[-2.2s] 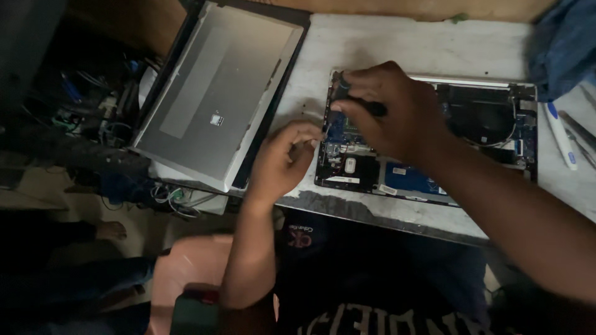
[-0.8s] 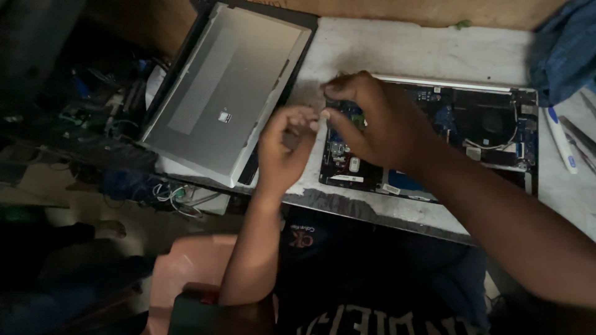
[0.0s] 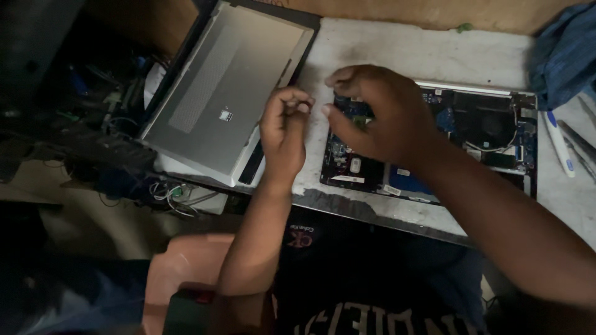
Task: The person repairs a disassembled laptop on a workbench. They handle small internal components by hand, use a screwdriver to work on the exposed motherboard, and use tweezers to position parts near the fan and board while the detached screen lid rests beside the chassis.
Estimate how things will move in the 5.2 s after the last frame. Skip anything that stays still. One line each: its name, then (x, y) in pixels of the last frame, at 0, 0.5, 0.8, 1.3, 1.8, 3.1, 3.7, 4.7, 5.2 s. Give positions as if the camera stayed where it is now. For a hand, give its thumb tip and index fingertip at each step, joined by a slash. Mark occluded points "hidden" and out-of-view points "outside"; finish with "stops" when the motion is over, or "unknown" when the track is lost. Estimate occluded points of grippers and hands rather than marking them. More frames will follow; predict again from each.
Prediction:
dark green-handled screwdriver: (343, 100) (340, 104) (342, 107) (345, 107) (343, 106) (340, 113) (511, 59) (562, 78) (541, 75)
left hand: (299, 110)/(305, 98) (303, 109)/(305, 100) (303, 108)/(304, 101) (306, 112)/(306, 102) (304, 110)/(306, 102) (309, 111)/(309, 105) (315, 115)/(317, 99) (454, 117)/(459, 111) (443, 117)/(452, 108)
right hand: (327, 115)/(343, 85) (331, 123)/(334, 105) (319, 125)/(333, 103) (324, 123)/(343, 99) (324, 123)/(339, 98) (330, 123)/(343, 104) (553, 50)/(558, 50) outside outside

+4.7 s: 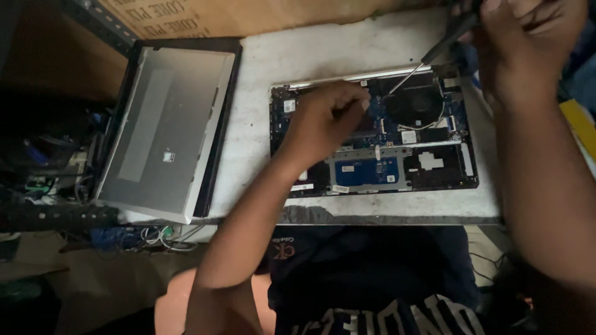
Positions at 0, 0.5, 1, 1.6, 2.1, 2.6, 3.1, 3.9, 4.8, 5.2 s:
dark green-handled screwdriver: (440, 48) (426, 48) (420, 51) (418, 47) (425, 44) (420, 48) (419, 48) (458, 68) (466, 58) (428, 55)
left hand: (360, 108)/(363, 101) (351, 111)/(358, 99) (345, 104)/(352, 93) (346, 105)/(351, 93) (347, 104)/(338, 94) (348, 107)/(339, 96) (348, 105)/(339, 96) (418, 130)/(421, 112) (427, 111)/(429, 88) (382, 102)/(397, 80)
right hand: (484, 4)/(489, 14) (470, 19)/(497, 5) (463, 19)/(491, 12) (454, 23)/(490, 7) (469, 21)/(509, 7) (465, 27)/(493, 8) (459, 27)/(493, 9) (475, 41)/(518, 16) (489, 21)/outside (436, 31)/(478, 12)

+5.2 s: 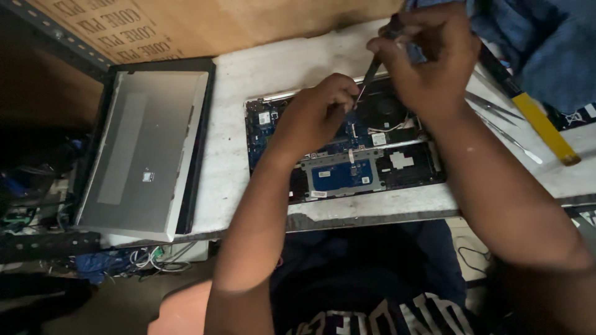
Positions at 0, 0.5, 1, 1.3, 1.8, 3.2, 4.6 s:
dark green-handled screwdriver: (374, 65) (362, 68) (360, 74) (355, 77) (354, 77) (352, 72) (346, 75)
left hand: (343, 109)/(353, 89) (334, 112)/(346, 87) (336, 112)/(347, 89) (347, 109)/(345, 96) (357, 99)/(352, 83) (303, 70)/(297, 52) (332, 90)/(331, 72)
right hand: (379, 44)/(410, 26) (361, 51)/(387, 32) (354, 59)/(380, 40) (348, 65)/(368, 48) (339, 73)/(367, 56) (349, 74)/(369, 53) (340, 83)/(360, 56)

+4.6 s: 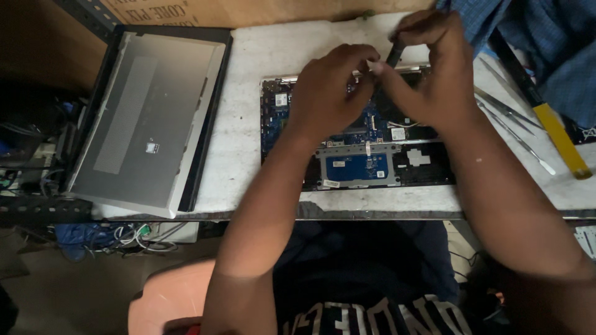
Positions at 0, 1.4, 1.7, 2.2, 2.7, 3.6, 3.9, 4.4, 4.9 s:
dark green-handled screwdriver: (392, 60) (385, 63) (383, 66) (411, 52) (407, 60) (405, 57) (412, 53) (409, 53) (406, 55)
left hand: (371, 76)/(374, 56) (369, 87)/(372, 71) (367, 89)/(370, 73) (258, 73)/(259, 49) (225, 128)/(230, 123) (303, 98)/(310, 90) (349, 93)/(352, 86) (338, 103)/(347, 94) (340, 104)/(346, 89)
right hand: (382, 69)/(412, 40) (383, 65)/(409, 47) (387, 62)/(410, 43) (428, 46)/(468, 13) (425, 63)/(433, 49) (424, 59)/(447, 36) (426, 46)/(459, 24) (429, 40)/(468, 19) (433, 43)/(467, 23)

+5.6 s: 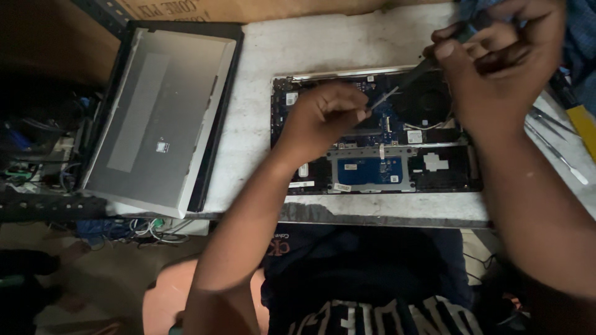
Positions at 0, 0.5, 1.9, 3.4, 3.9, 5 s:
dark green-handled screwdriver: (427, 63) (452, 62) (507, 30) (494, 27) (491, 28) (486, 29)
left hand: (361, 116)/(364, 100) (393, 127)/(402, 112) (457, 161)/(457, 158) (392, 82)/(402, 77) (392, 80)/(401, 79) (379, 69)/(389, 69)
right hand: (448, 48)/(492, 26) (469, 47)/(533, 7) (545, 23)/outside (541, 8)/outside (541, 6)/outside (537, 27)/outside

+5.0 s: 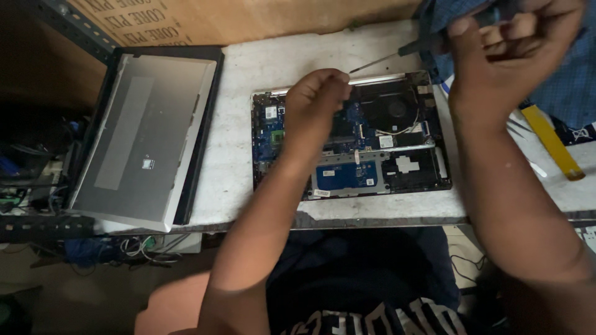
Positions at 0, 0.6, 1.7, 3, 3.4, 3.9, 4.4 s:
dark green-handled screwdriver: (426, 43) (439, 39) (436, 43) (431, 50) (433, 48) (434, 59) (451, 56)
left hand: (340, 81)/(349, 81) (358, 87)/(360, 84) (356, 89)/(359, 88) (346, 83)/(356, 87) (354, 89)/(361, 89) (384, 107)/(383, 103) (409, 101)/(414, 97)
right hand: (467, 39)/(521, 17) (477, 37)/outside (474, 36)/outside (457, 46)/(513, 33) (459, 42)/(516, 24) (462, 32)/(514, 0) (458, 33)/(497, 11)

